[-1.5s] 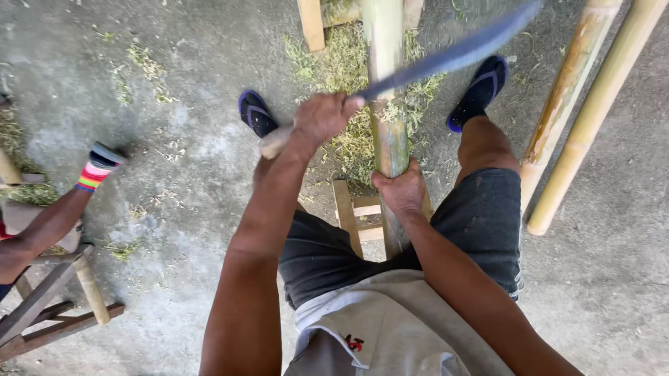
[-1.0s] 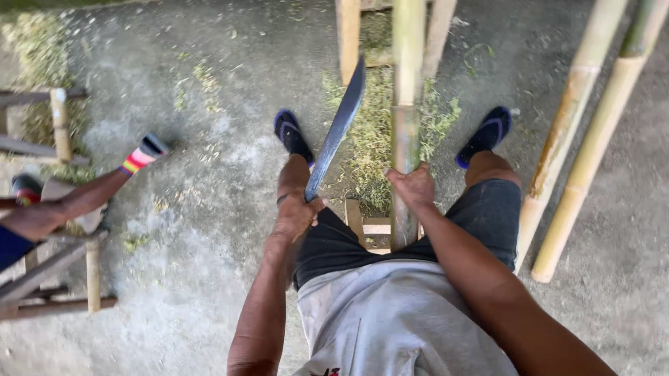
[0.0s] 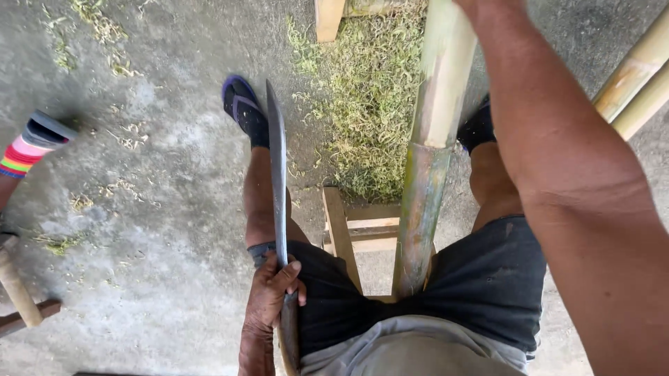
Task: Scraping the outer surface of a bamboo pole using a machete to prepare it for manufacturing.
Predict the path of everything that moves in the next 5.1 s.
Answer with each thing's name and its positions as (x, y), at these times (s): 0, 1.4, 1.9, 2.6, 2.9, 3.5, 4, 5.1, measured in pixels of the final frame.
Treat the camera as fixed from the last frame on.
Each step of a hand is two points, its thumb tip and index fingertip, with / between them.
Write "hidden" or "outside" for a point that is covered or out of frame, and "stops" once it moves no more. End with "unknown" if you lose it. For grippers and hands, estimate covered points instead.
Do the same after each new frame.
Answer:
machete with wooden handle: (280, 221) (274, 298) (278, 299) (286, 293) (291, 276) (293, 285) (289, 294) (378, 185)
partly scraped green bamboo pole: (438, 110) (416, 214) (408, 188) (423, 172) (422, 170) (418, 182) (416, 186) (406, 169)
left hand: (298, 261)/(295, 264) (289, 311)/(287, 310) (293, 313)/(290, 314) (298, 318)/(291, 314) (305, 300)/(294, 298) (305, 306)/(299, 306) (304, 316)/(298, 316) (355, 206)/(339, 208)
right hand: (414, 17)/outside (463, 280)/(462, 259) (392, 286)/(409, 265) (402, 279)/(398, 256) (392, 270)/(400, 246) (391, 276)/(410, 251) (394, 274)/(414, 251) (441, 172)/(443, 135)

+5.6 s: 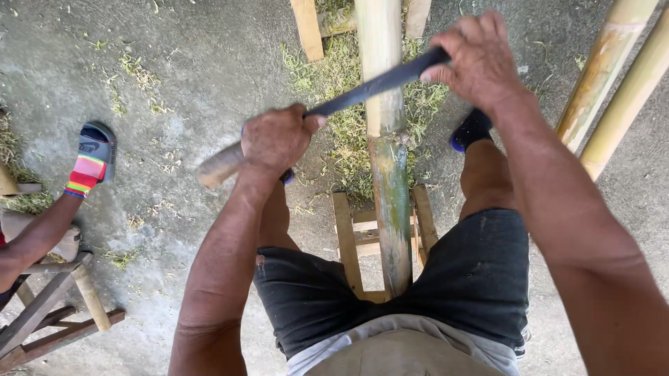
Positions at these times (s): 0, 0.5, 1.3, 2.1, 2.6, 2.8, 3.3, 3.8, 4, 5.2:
machete with wooden handle: (355, 96) (359, 93) (355, 60) (370, 149) (360, 92) (368, 126) (369, 91) (368, 113) (363, 79) (378, 144)
left hand: (325, 121)/(301, 136) (330, 111)/(302, 127) (329, 82)/(301, 94) (342, 169)/(318, 177) (334, 112)/(303, 121) (339, 149)/(311, 162) (339, 119)/(312, 129) (337, 131)/(308, 144) (334, 105)/(304, 113) (342, 166)/(316, 171)
right hand: (423, 79)/(430, 53) (425, 80)/(443, 50) (424, 49)/(439, 32) (430, 138)/(454, 105) unknown

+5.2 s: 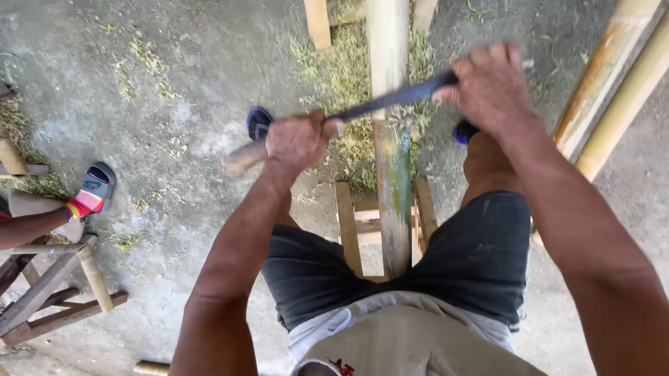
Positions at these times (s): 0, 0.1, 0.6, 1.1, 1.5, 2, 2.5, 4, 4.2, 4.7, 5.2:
machete with wooden handle: (378, 103) (376, 98) (374, 90) (373, 58) (377, 104) (372, 57) (378, 97) (374, 53) (380, 102) (375, 78) (368, 46)
left hand: (343, 123)/(318, 131) (342, 123)/(318, 132) (345, 116)/(319, 128) (340, 78)/(315, 91) (341, 120)/(315, 131) (334, 84)/(309, 97) (341, 118)/(321, 123) (336, 78)/(313, 87) (340, 117)/(318, 124) (336, 101)/(312, 112) (334, 75)/(311, 85)
right hand: (436, 96)/(456, 61) (435, 94)/(458, 65) (438, 92)/(461, 72) (439, 56)/(466, 22) (436, 95)/(463, 68) (430, 51)/(454, 21) (434, 83)/(452, 45) (434, 49)/(456, 13) (435, 95)/(458, 66) (433, 76)/(453, 42) (431, 39)/(453, 16)

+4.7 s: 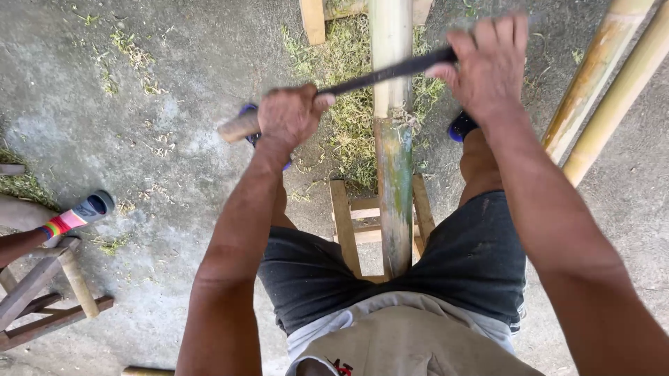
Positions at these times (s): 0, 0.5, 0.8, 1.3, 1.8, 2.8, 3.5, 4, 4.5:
machete with wooden handle: (374, 77) (368, 45) (380, 112) (386, 105) (377, 90) (388, 116) (354, 61) (369, 48) (365, 40)
left hand: (335, 101)/(309, 112) (333, 74)/(308, 84) (340, 130)/(315, 136) (345, 127)/(324, 136) (350, 110)/(334, 122) (370, 137)/(349, 144) (342, 79)/(316, 86) (343, 68)/(325, 77) (349, 64)/(323, 70)
right hand: (434, 77)/(453, 42) (431, 39)/(453, 16) (434, 112)/(459, 80) (438, 113)/(483, 63) (372, 182)/(406, 160) (370, 184)/(408, 160) (368, 182)/(405, 160) (373, 178)/(409, 163) (459, 43)/(488, 41)

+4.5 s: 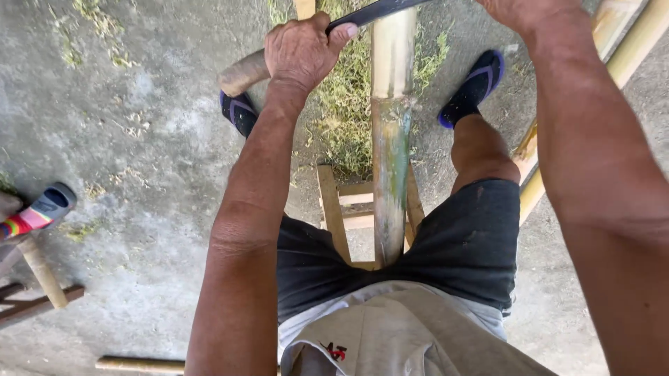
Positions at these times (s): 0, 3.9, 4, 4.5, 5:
machete with wooden handle: (371, 12) (373, 30) (382, 64) (393, 86) (400, 94)
left hand: (355, 37)/(324, 44) (346, 58)/(316, 67) (345, 83)/(318, 97) (354, 95)/(321, 109) (347, 109)/(325, 115)

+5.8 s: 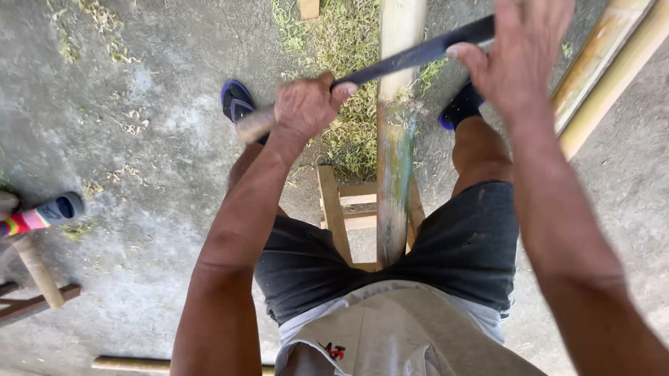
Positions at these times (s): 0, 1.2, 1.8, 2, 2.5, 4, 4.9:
machete with wooden handle: (389, 66) (402, 63) (401, 58) (409, 80) (385, 61) (387, 81) (379, 80)
left hand: (349, 88)/(323, 98) (365, 88)/(339, 98) (361, 100)/(339, 102) (356, 101)/(337, 107) (350, 81)/(323, 89) (335, 99)/(318, 103) (337, 97)/(315, 106)
right hand: (446, 67)/(479, 20) (369, 176)/(401, 154) (370, 175)/(403, 154) (371, 174)/(405, 158) (455, 56)/(484, 38) (442, 65)/(472, 53) (444, 80)/(469, 61)

